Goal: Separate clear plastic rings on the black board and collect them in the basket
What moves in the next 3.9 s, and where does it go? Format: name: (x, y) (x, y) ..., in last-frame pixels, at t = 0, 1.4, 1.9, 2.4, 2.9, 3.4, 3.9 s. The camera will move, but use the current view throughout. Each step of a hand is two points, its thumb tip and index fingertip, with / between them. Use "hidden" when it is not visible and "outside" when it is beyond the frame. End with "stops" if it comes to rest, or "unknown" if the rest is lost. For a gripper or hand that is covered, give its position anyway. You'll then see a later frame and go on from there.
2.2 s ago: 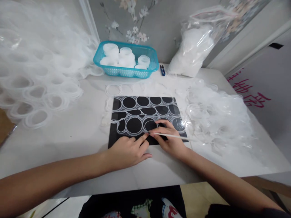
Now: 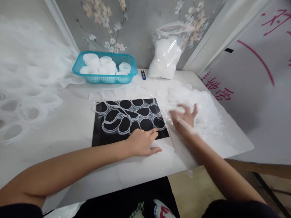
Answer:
white-handled craft knife: (186, 125) (219, 89) (162, 97) hidden hidden hidden hidden
right hand: (175, 112)/(170, 113) (196, 88)/(190, 89) (132, 98)/(130, 108) unknown

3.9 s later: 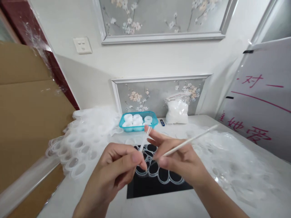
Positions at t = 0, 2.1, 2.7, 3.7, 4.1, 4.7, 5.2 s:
white-handled craft knife: (186, 143) (171, 156) (173, 157) (254, 102) (183, 115) (149, 116) (148, 117)
clear plastic ring sheet: (156, 163) (155, 156) (155, 155) (237, 120) hidden hidden hidden
small bunch of clear plastic rings: (145, 139) (147, 124) stops
left hand: (142, 151)/(145, 170) (148, 122)/(144, 121) (149, 124)/(147, 122) (147, 121)/(147, 121) (142, 122)/(147, 124) (140, 122)/(146, 126) (141, 124)/(146, 127)
right hand: (156, 163)/(156, 163) (162, 163)/(162, 164) (163, 162)/(162, 164) (229, 105)/(229, 103) (174, 120)/(173, 123) (147, 121)/(149, 123) (152, 120)/(151, 122)

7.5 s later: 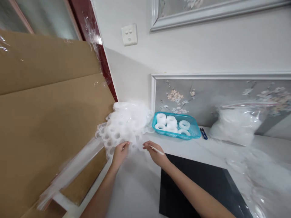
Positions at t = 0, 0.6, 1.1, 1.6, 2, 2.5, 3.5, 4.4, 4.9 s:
white-handled craft knife: (156, 150) (144, 146) (127, 162) (127, 167) (123, 169) (125, 147) (172, 33) hidden outside
clear plastic ring sheet: (132, 144) (127, 146) (118, 149) (120, 149) (121, 149) (120, 147) (145, 99) outside outside
pile of translucent ring sheets: (127, 124) (127, 124) (127, 124) (127, 124) (127, 124) (127, 124) hidden (124, 110) (125, 115)
right hand: (144, 145)/(143, 147) (141, 140)/(140, 142) (118, 159)/(119, 158) (121, 167)/(122, 163) (120, 165)/(119, 163) (118, 145)/(120, 148) (152, 12)/(154, 27) unknown

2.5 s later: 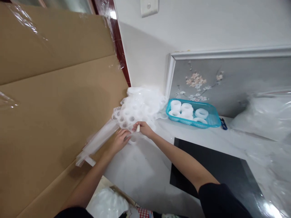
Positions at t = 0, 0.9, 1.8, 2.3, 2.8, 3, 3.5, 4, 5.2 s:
white-handled craft knife: (138, 128) outside hidden hidden hidden hidden hidden hidden (229, 138)
clear plastic ring sheet: (134, 127) (166, 77) outside outside (286, 217) outside outside outside (202, 160)
pile of translucent ring sheets: (140, 108) hidden (138, 94) (141, 102) stops
right hand: (132, 125)/(134, 128) outside unknown

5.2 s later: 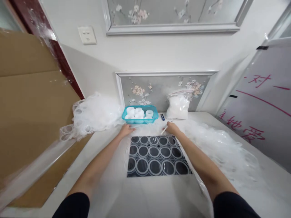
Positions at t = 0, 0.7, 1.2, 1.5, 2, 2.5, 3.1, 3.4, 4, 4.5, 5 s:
white-handled craft knife: (165, 128) (169, 120) (170, 137) (159, 144) (143, 152) (144, 154) (142, 158) (146, 178) (141, 144) (141, 143) (139, 136)
clear plastic ring sheet: (154, 151) (151, 142) (153, 150) (153, 151) (152, 149) (151, 152) (151, 152) (151, 153) (151, 152) (152, 152) (149, 152)
left hand: (136, 127)/(133, 129) (129, 118)/(129, 121) unknown
right hand: (164, 129)/(166, 126) (168, 114)/(167, 115) (167, 133)/(169, 135) (149, 140)/(148, 145) (132, 162)/(133, 164) (132, 163)/(133, 165) (132, 165)/(131, 167) (135, 169)/(131, 171) (131, 149)/(132, 152) (132, 149)/(132, 151) (139, 137)/(137, 138)

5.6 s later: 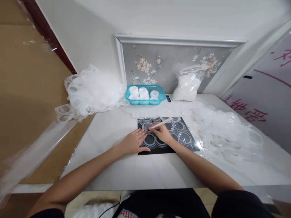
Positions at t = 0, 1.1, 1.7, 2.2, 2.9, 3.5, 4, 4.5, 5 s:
white-handled craft knife: (161, 124) (177, 120) (171, 123) (165, 134) (180, 123) (179, 124) (181, 124) (178, 125) (191, 122)
left hand: (149, 152)/(147, 136) (149, 149)/(147, 134) (159, 151)/(156, 134) (158, 153)/(157, 133) (169, 144)/(166, 131) (168, 149)/(165, 133) (169, 149)/(165, 133) (168, 153)/(165, 133) (187, 145)/(179, 131)
right hand: (149, 127)/(149, 130) (166, 116)/(164, 117) (160, 126)/(159, 129) (159, 131)/(156, 132) (175, 124)/(173, 125) (171, 126)/(171, 128) (171, 126)/(170, 128) (175, 123)/(172, 124) (185, 121)/(182, 122)

